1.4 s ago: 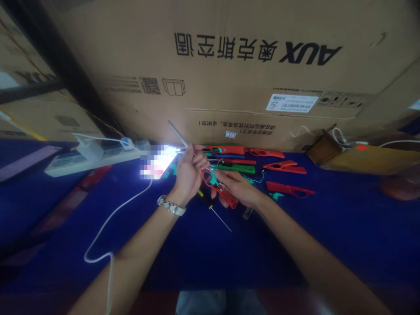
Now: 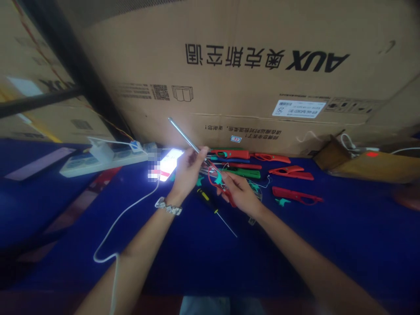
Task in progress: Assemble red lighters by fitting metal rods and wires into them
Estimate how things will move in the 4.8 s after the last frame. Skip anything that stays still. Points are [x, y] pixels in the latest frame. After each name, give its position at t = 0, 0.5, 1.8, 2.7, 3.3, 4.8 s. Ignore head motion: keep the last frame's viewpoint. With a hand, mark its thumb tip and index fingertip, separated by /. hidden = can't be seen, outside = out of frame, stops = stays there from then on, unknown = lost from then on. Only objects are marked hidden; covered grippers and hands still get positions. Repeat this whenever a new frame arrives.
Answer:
red lighter body with metal rod and wires: [217, 179] [218, 178] [217, 177] [223, 187] stops
left hand: [207, 149]/[208, 152] [208, 153]/[211, 155] [212, 153]/[211, 165] [214, 160]/[212, 165] [216, 175]/[214, 168] [217, 165]/[214, 164]
right hand: [220, 173]/[213, 181] [221, 172]/[219, 187] [217, 173]/[216, 173] [221, 177]/[222, 180] stops

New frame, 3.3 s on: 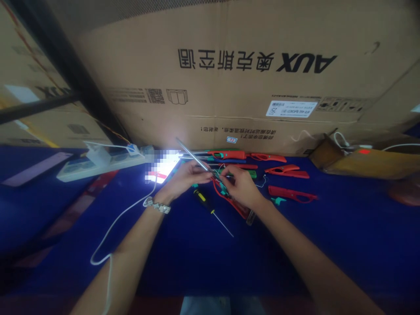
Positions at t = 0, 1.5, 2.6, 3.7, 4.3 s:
left hand: [212, 176]/[209, 169] [213, 166]/[210, 165] [214, 169]/[223, 171] [216, 165]/[226, 170] [219, 166]/[225, 174]
right hand: [222, 178]/[221, 180] [221, 176]/[219, 179] [213, 182]/[215, 182] [216, 180]/[214, 181] [214, 176]/[217, 181]

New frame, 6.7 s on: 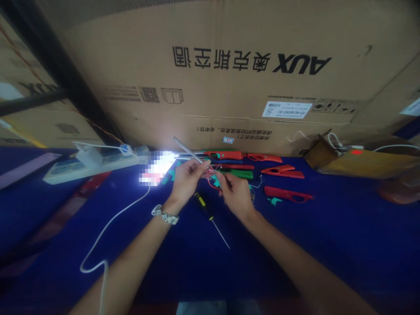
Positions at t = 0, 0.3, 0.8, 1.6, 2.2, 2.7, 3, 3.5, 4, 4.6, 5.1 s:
right hand: [217, 173]/[218, 188] [217, 173]/[219, 189] [214, 176]/[207, 177] [214, 177]/[213, 175] [215, 175]/[217, 172] [216, 177]/[216, 177] [218, 178]/[212, 178] [216, 177]/[217, 177] [218, 178]/[219, 174] [218, 180]/[213, 181] [216, 179]/[212, 178]

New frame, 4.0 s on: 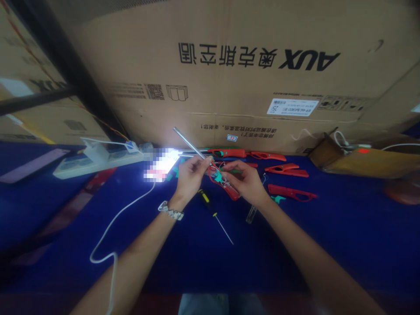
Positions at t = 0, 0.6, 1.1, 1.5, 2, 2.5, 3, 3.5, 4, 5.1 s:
red lighter body with metal rod and wires: [217, 176] [217, 179] [213, 177] [210, 174] [205, 176] [226, 185] [246, 186] [266, 189] [271, 187] [265, 189]
red lighter casing half: [282, 167] [282, 167] [282, 167] [282, 167] [282, 167] [282, 167] [282, 167] [282, 167] [280, 168] [269, 159]
left hand: [214, 158]/[211, 165] [214, 159]/[210, 168] [210, 158]/[208, 168] [204, 155]/[202, 166] [201, 155]/[198, 163] [225, 163]/[220, 169] [245, 163]/[238, 169] [271, 167]/[260, 172] [276, 164]/[263, 169] [269, 168]/[256, 174]
right hand: [221, 175]/[223, 171] [222, 176]/[217, 178] [220, 176]/[215, 175] [223, 172]/[219, 173] [229, 169]/[226, 172] [262, 182]/[256, 186] [277, 187]/[268, 182] [284, 198]/[273, 195] [287, 177]/[280, 169] [277, 165]/[275, 165]

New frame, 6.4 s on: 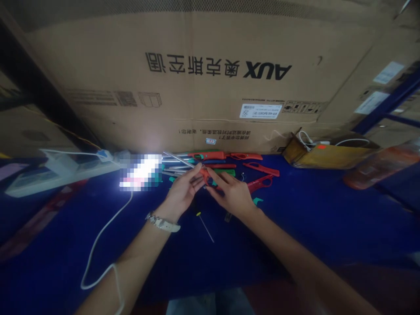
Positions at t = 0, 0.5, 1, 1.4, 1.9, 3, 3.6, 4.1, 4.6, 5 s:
red lighter casing half: [210, 178] [214, 180] [213, 180] [213, 180] [215, 183] [228, 195] [220, 190] [208, 174] [207, 177] [207, 179]
left hand: [205, 164]/[202, 167] [211, 169]/[208, 172] [209, 169]/[208, 173] [208, 167]/[206, 171] [206, 165]/[203, 171] [200, 164]/[195, 172] [200, 164]/[195, 172] [200, 164]/[197, 171] [197, 163]/[194, 173] [196, 162]/[193, 171]
right hand: [209, 187]/[207, 169] [209, 185]/[208, 169] [210, 186]/[209, 169] [210, 184]/[210, 168] [208, 186]/[211, 163] [226, 201]/[224, 189] [213, 188]/[210, 187] [200, 171]/[196, 168] [197, 179]/[195, 160] [202, 187]/[200, 159]

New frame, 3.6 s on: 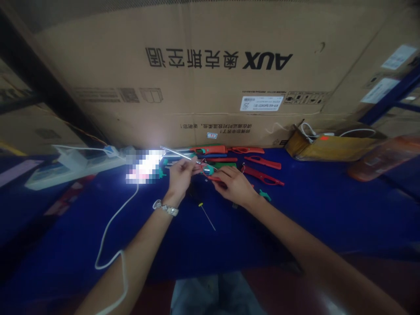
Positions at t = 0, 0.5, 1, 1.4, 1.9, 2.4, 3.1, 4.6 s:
red lighter body with metal rod and wires: [207, 170] [201, 166] [200, 167] [200, 168] [195, 169] [196, 168] [202, 164] [201, 164]
red lighter casing half: [220, 182] [208, 167] [207, 170] [207, 172] [201, 166] [203, 165] [208, 166] [204, 167]
left hand: [200, 157]/[196, 165] [200, 157]/[197, 164] [197, 156]/[195, 166] [196, 155]/[194, 164] [193, 154]/[192, 163] [191, 153]/[191, 160] [191, 156]/[190, 154] [204, 161]/[202, 153]
right hand: [214, 180]/[210, 179] [201, 164]/[197, 161] [197, 172]/[196, 154] [203, 179]/[200, 152] [198, 177]/[192, 161] [200, 175]/[194, 161] [205, 169]/[204, 159] [203, 171]/[201, 160]

